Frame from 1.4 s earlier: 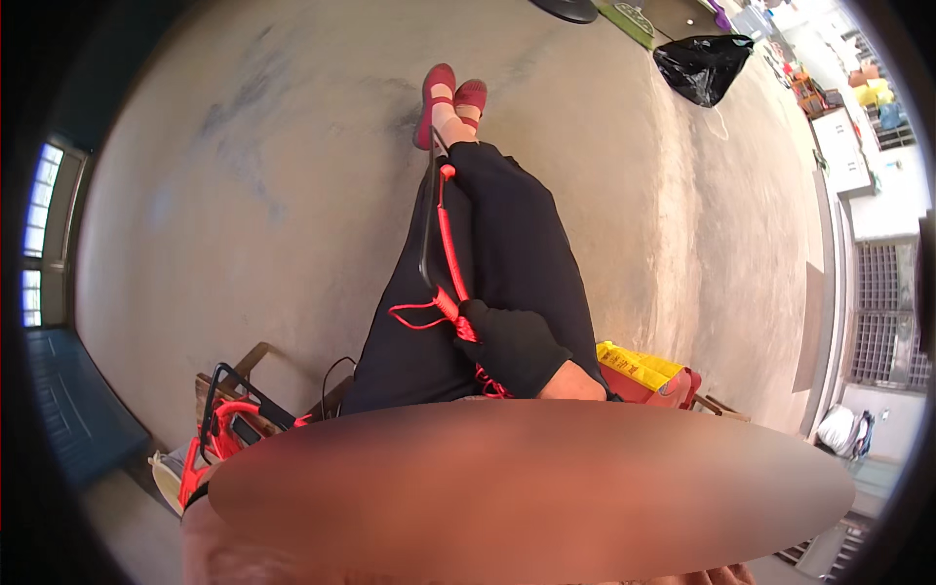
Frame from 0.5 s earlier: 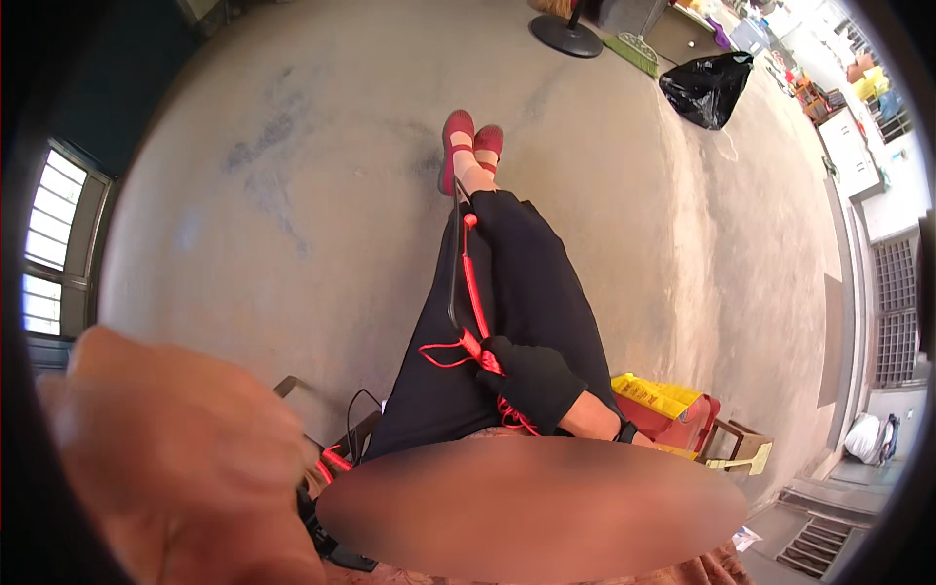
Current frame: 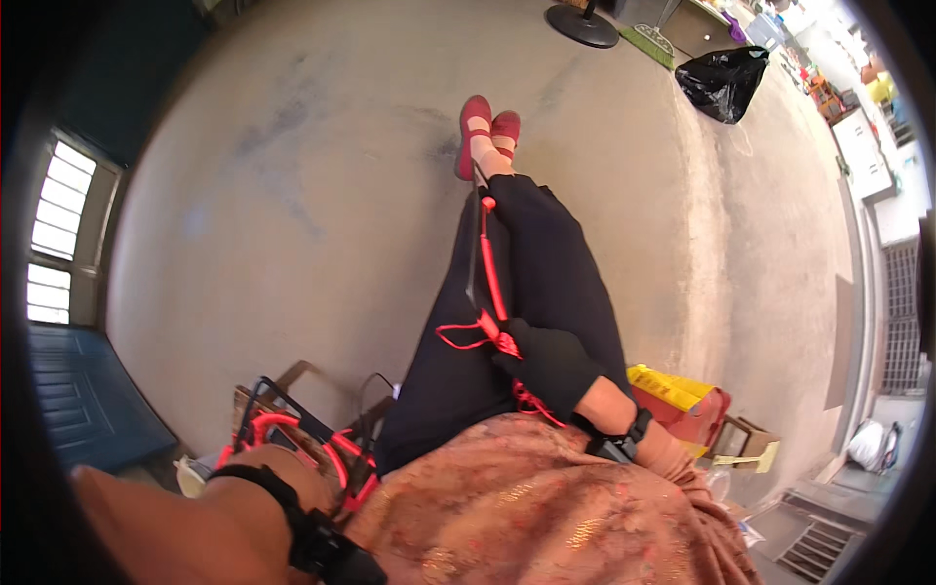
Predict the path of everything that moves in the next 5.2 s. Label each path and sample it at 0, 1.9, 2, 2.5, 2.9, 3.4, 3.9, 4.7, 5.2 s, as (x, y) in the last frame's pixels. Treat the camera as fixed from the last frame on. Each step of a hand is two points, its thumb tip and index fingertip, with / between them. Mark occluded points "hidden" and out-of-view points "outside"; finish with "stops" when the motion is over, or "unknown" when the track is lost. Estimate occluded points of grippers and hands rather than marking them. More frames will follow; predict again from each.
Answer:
bundle of red plastic cord: (526, 392) (483, 296) (407, 291) (309, 341) (458, 344) (467, 328) (379, 280) (643, 467) (486, 323)
left hand: outside/(157, 574) (461, 302)/(464, 284) (394, 292)/(413, 285) (272, 307)/(291, 330) (475, 331)/(467, 313) (480, 314)/(474, 298) (376, 280)/(376, 263) (398, 301)/(442, 314) (429, 404)/(433, 410)
right hand: (500, 364)/(504, 335) (510, 293)/(508, 261) (516, 291)/(528, 233) (530, 392)/(520, 393) (584, 418)/(572, 424) (593, 399)/(584, 408) (573, 289)/(571, 275) (641, 378)/(627, 347) (473, 335)/(483, 309)

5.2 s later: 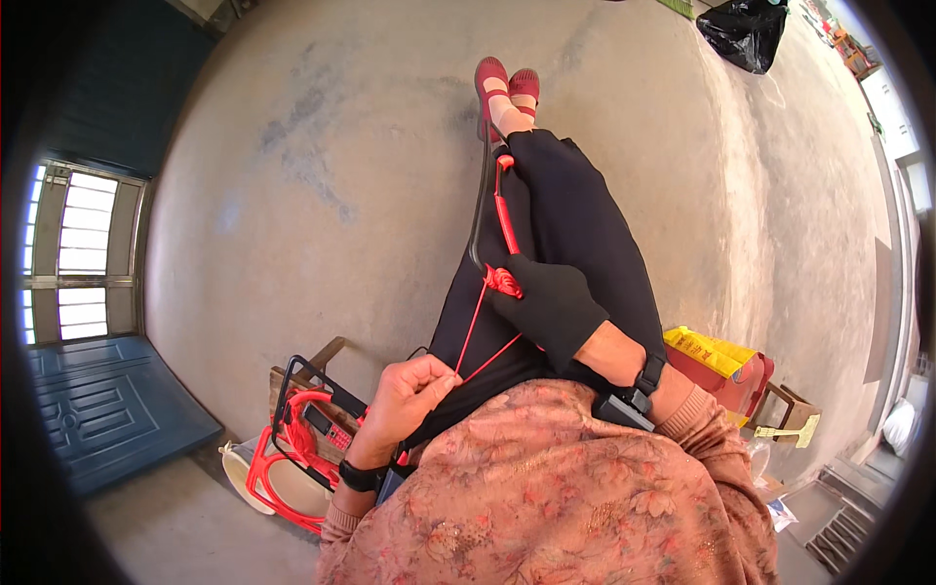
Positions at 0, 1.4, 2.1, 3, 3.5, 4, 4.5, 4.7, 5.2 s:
bundle of red plastic cord: (509, 287) (387, 324) (408, 256) (589, 318) (539, 281) (510, 256) (333, 372) (352, 338) (480, 286)
left hand: (453, 375)/(457, 380) (383, 288)/(399, 289) (411, 237)/(410, 229) (420, 309)/(455, 306) (428, 362)/(456, 370) (499, 268)/(502, 252) (295, 293)/(325, 307) (332, 290)/(347, 298) (507, 283)/(486, 285)
right hand: (495, 299)/(506, 272) (558, 349)/(553, 354) (570, 227)/(575, 206) (569, 275)/(558, 257) (519, 275)/(528, 259) (507, 243)/(510, 220) (473, 253)/(462, 226) (519, 301)/(518, 309) (553, 320)/(549, 326)

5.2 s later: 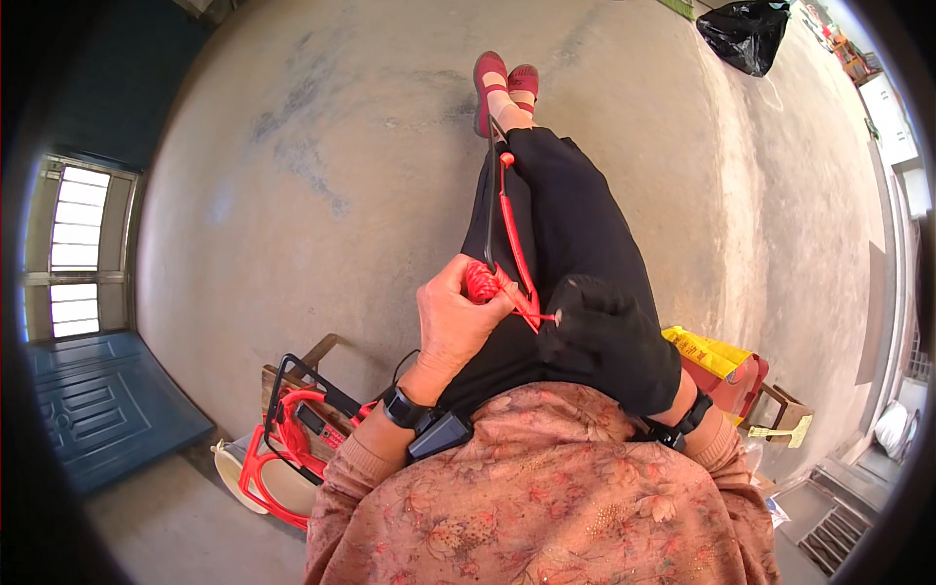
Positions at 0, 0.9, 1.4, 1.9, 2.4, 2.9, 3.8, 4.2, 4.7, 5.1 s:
bundle of red plastic cord: (480, 285) (569, 277) (514, 289) (647, 245) (573, 211) (411, 267) (449, 282) (499, 270) (632, 440) (541, 301)
left hand: (507, 282)/(486, 284) (469, 267)/(506, 253) (455, 319)/(462, 325) (467, 318)/(474, 339) (460, 250)/(466, 217) (377, 253)/(396, 253) (491, 279)/(473, 260) (475, 283)/(473, 263) (442, 232)/(510, 215) (392, 347)/(417, 344)
right hand: (558, 323)/(554, 329) (615, 266)/(597, 238) (500, 301)/(503, 270) (688, 229)/(673, 200) (573, 187)/(570, 171) (528, 219)/(529, 170) (594, 281)/(597, 281) (517, 272)/(508, 250) (650, 323)/(635, 288) (513, 308)/(525, 276)

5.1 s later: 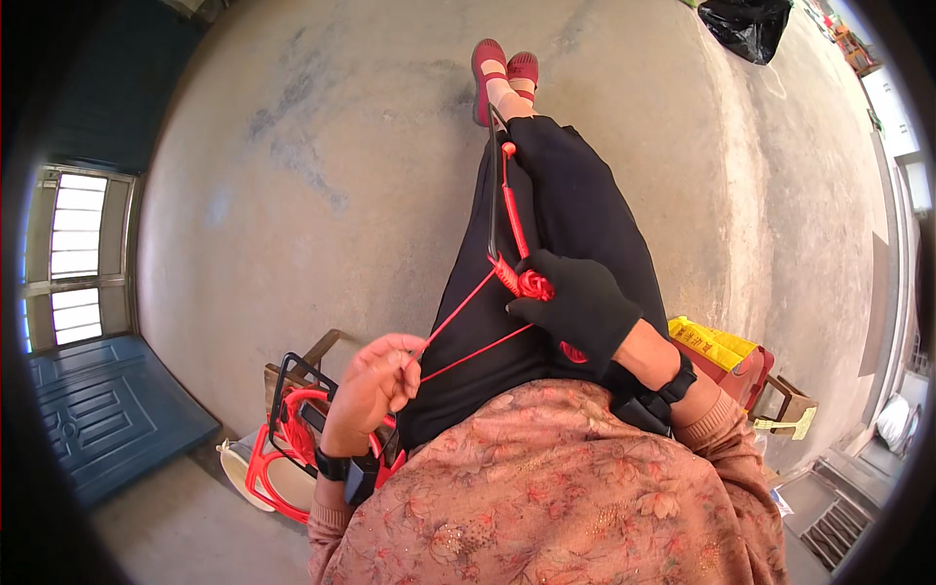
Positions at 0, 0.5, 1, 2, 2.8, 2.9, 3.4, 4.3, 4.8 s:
bundle of red plastic cord: (544, 297) (553, 354) (534, 322) (495, 255) (460, 295) (480, 279) (411, 233) (596, 298) (590, 282)
black metal frame partly wrapped in red cord: (505, 212) (489, 214) (480, 217) (506, 212) stops
left hand: (393, 345)/(418, 342) (385, 318)/(402, 310) (458, 281)/(467, 275) (475, 243)/(479, 234) (492, 284)/(480, 261) (519, 279)/(496, 261) (418, 240)/(411, 218) (390, 284)/(428, 285) (450, 354)/(451, 374)
right hand: (516, 304)/(528, 271) (503, 310)/(511, 290) (503, 311)/(496, 294) (542, 221)/(543, 198) (588, 311)/(582, 331) (601, 319)/(601, 334) (557, 225)/(562, 212) (591, 298)/(579, 267) (616, 285)/(598, 238)

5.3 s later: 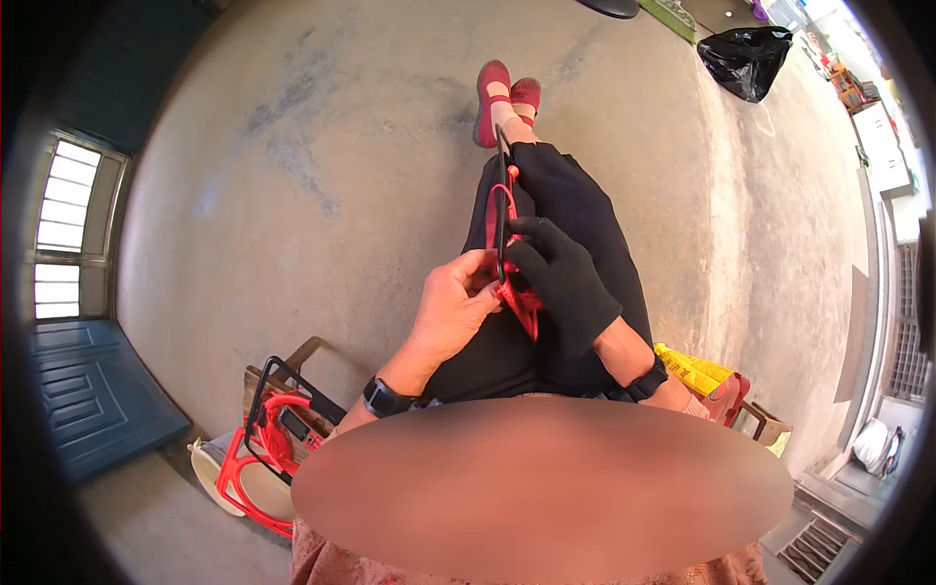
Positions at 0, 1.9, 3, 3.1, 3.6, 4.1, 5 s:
bundle of red plastic cord: (515, 285) (550, 267) (525, 311) (513, 309) (642, 278) (524, 285) (494, 279)
left hand: (503, 279)/(510, 257) (468, 274)/(470, 246) (434, 304)/(453, 303) (444, 325)/(453, 320) (471, 340)/(484, 355) (500, 285)/(504, 264) (516, 299)/(506, 280)
right hand: (516, 250)/(517, 233) (567, 271)/(560, 261) (507, 320)/(517, 287) (497, 323)/(507, 292) (662, 227)/(633, 217) (524, 258)/(527, 232) (565, 315)/(553, 278)

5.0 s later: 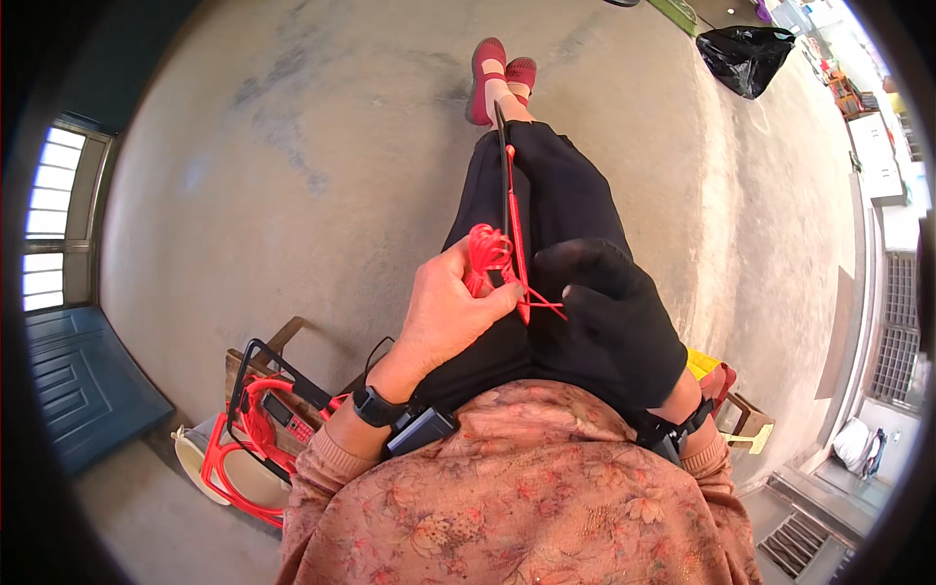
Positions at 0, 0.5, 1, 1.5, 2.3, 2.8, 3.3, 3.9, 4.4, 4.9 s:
bundle of red plastic cord: (488, 260) (456, 283) (483, 248) (618, 385) (637, 214) (524, 255) (391, 274) (486, 271) (411, 223) (560, 229)
left hand: (511, 282)/(501, 261) (470, 276)/(458, 260) (471, 261)/(477, 250) (455, 233)/(518, 228) (457, 308)/(464, 331) (490, 264)/(496, 242) (362, 236)/(383, 245) (512, 286)/(492, 262) (417, 249)/(405, 219) (468, 254)/(477, 222)
right hand: (564, 300)/(552, 261) (559, 306)/(548, 271) (523, 258)/(510, 225) (621, 300)/(624, 265) (654, 210)/(641, 185) (529, 234)/(530, 210) (539, 219)/(540, 173) (584, 286)/(571, 282) (565, 239)/(561, 203) (582, 241)/(569, 221)

